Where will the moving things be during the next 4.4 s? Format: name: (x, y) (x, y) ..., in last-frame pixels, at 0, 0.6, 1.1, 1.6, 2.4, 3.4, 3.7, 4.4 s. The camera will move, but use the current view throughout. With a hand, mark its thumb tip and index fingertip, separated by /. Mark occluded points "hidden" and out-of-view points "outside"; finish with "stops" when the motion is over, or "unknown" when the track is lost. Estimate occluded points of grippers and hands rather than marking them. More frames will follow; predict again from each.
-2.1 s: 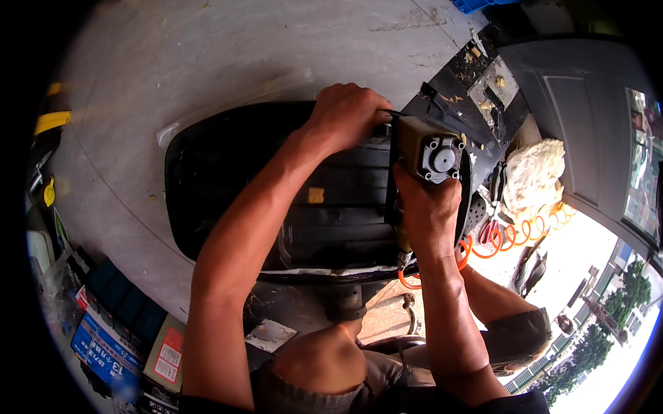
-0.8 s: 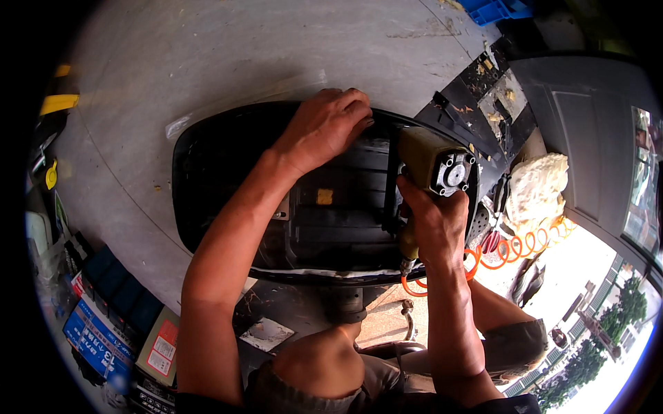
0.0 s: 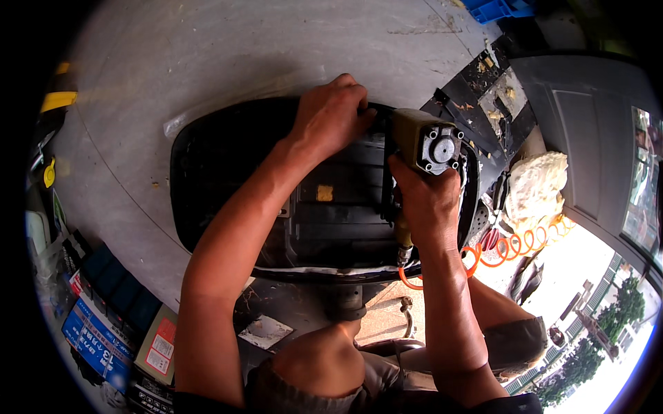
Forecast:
black scooter seat with red piping: (323, 188) (323, 190) (322, 192) (321, 191) (413, 154) (442, 151) stops
yellow pneumatic staple gun: (421, 153) (449, 170) (406, 149) (402, 152) (628, 139) (442, 69) (438, 69) (435, 77)
left hand: (369, 113)/(355, 109) (338, 119)/(335, 109) (340, 112)/(329, 106) (343, 112)/(327, 108) (372, 61)/(343, 77) (389, 104)/(369, 106) (391, 105)/(372, 107) (386, 104)/(372, 113)
right hand: (396, 162)/(403, 159) (424, 183)/(427, 172) (382, 164)/(388, 157) (378, 165)/(387, 158) (611, 151)/(607, 127) (449, 94)/(440, 66) (448, 95)/(437, 67) (445, 103)/(435, 78)

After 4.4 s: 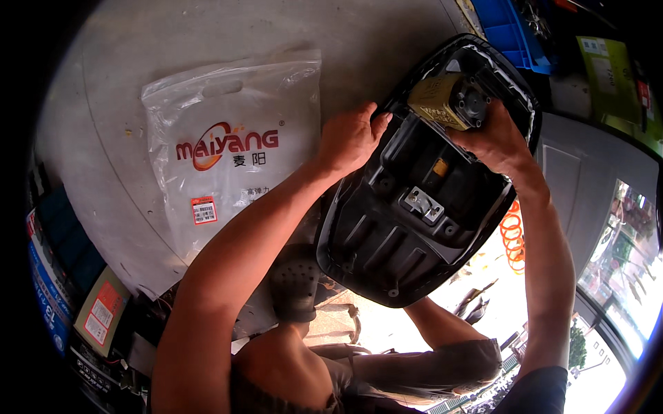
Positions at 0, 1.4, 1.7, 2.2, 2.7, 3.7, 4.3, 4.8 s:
yellow pneumatic staple gun: (450, 105) (440, 124) (442, 128) (438, 129) (449, 131) (432, 129) (429, 146) (424, 157)
left hand: (391, 115)/(373, 119) (384, 133)/(376, 123) (384, 132)/(377, 126) (381, 137)/(373, 130) (379, 142)/(371, 139) (378, 140)/(364, 141) (379, 155)/(364, 139) (375, 153)/(370, 147)
right hand: (452, 132)/(448, 105) (443, 154)/(439, 128) (444, 156)/(442, 128) (440, 155)/(435, 131) (447, 161)/(444, 136) (434, 158)/(427, 131) (432, 177)/(425, 148) (430, 183)/(424, 153)

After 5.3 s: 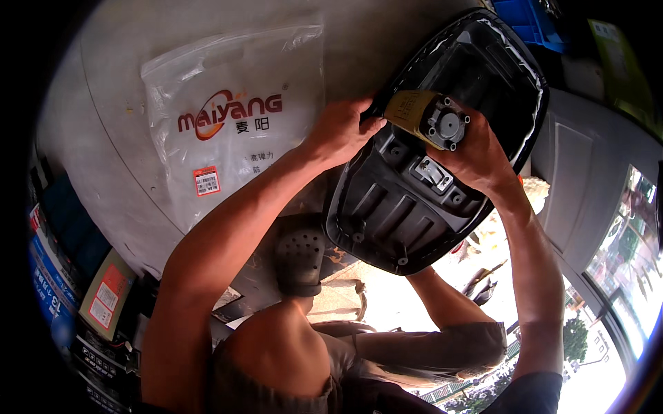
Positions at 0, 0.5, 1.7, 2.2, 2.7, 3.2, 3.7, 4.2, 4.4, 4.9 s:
black scooter seat with red piping: (436, 146) (436, 145) (435, 146) (439, 148) (435, 147) (432, 148) (435, 150) (434, 152) (440, 160) (443, 163)
yellow pneumatic staple gun: (427, 119) (435, 118) (431, 137) (453, 163) (434, 157) (436, 156) (433, 155) (433, 195) (477, 187) (537, 212)
left hand: (386, 124)/(375, 104) (369, 140)/(360, 116) (372, 143)/(365, 115) (384, 148)/(372, 126) (381, 147)/(373, 118) (381, 150)/(371, 119) (381, 151)/(371, 115) (369, 177)/(358, 132) (376, 184)/(361, 133) (379, 163)/(374, 131)
right hand: (428, 144)/(425, 113) (433, 148)/(430, 121) (433, 162)/(431, 122) (448, 188)/(454, 140) (433, 171)/(434, 135) (437, 176)/(432, 133) (431, 168)/(427, 127) (435, 214)/(438, 157) (468, 202)/(484, 155) (521, 220)/(537, 208)

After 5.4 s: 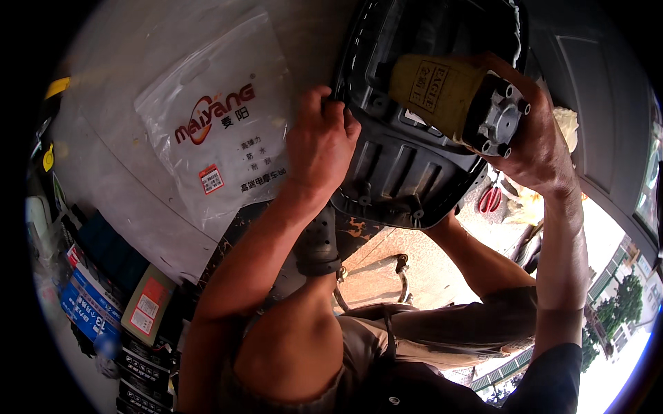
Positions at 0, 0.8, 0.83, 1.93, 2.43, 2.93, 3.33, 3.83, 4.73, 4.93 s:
black scooter seat with red piping: (427, 98) (422, 103) (422, 102) (416, 99) (429, 82) (427, 76) (443, 84) hidden hidden hidden
yellow pneumatic staple gun: (454, 102) (428, 97) (426, 99) (383, 129) (562, 118) (516, 69) (520, 83) stops
left hand: (343, 113)/(337, 106) (356, 127)/(333, 106) (357, 127)/(332, 105) (366, 133)/(334, 99) (358, 97)/(339, 86) (370, 43)/(350, 48) (358, 50)/(346, 44) unknown
right hand: (459, 148)/(464, 58) (432, 157)/(427, 67) (431, 156)/(426, 68) (388, 148)/(380, 109) (557, 135)/(565, 105) (506, 82)/(521, 63) (509, 103)/(488, 102) unknown

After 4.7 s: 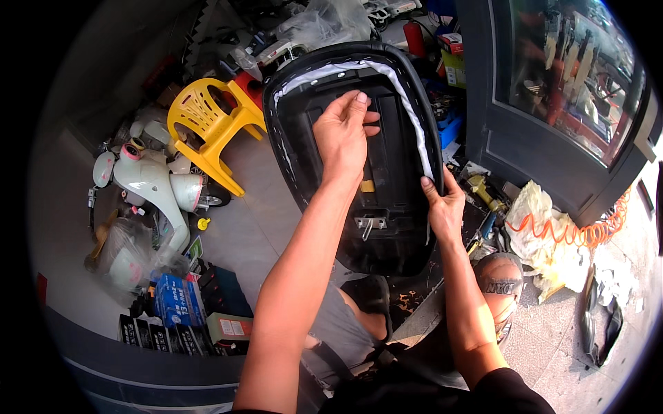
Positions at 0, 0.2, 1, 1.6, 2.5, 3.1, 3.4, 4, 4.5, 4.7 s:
black scooter seat with red piping: (360, 164) (360, 159) (403, 167) (430, 185) (418, 227) (417, 216) (417, 212) (420, 190) (376, 183) (367, 197)
left hand: (363, 96)/(359, 93) (372, 71)/(358, 58) (327, 182)/(309, 174) (349, 193)/(362, 214) (381, 260)/(370, 255) (425, 201)/(420, 181) (451, 184)/(451, 170) (429, 158)/(416, 140) (373, 168)/(381, 119) (377, 174)/(381, 125)
right hand: (422, 178)/(434, 159) (423, 178)/(435, 160) (469, 160)/(472, 155) (469, 170)/(437, 163) (446, 229)/(463, 224) (420, 223)/(432, 208) (435, 200)/(447, 192) (444, 158)/(461, 162) (382, 180)/(415, 139) (366, 186)/(399, 142)

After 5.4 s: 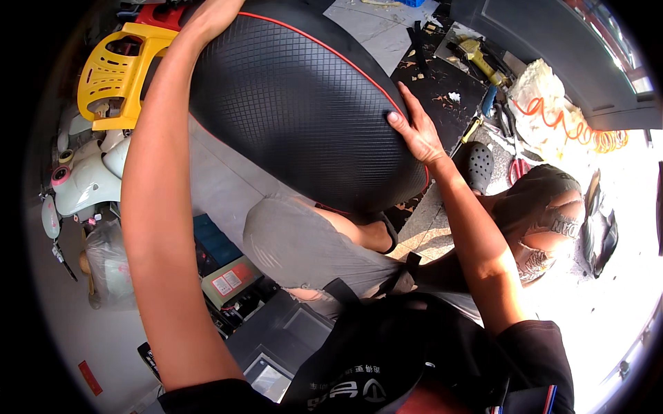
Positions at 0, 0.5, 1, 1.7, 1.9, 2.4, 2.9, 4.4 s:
black scooter seat with red piping: (306, 109) (335, 136) (363, 132) (361, 130) (358, 131) (363, 131) (358, 132) (340, 129)
left hand: outside (213, 106)/(229, 123) (329, 119)/(317, 106) (359, 130)/(349, 107) (338, 123)/(320, 106) (333, 122)/(319, 106) (328, 121)/(316, 106) (260, 150)/(249, 156)
right hand: (384, 111)/(399, 84) (380, 70)/(397, 78) (335, 127)/(343, 102) (353, 136)/(367, 110) (395, 119)/(419, 94) (330, 127)/(342, 103) (374, 103)/(392, 81) (417, 85)/(416, 106)

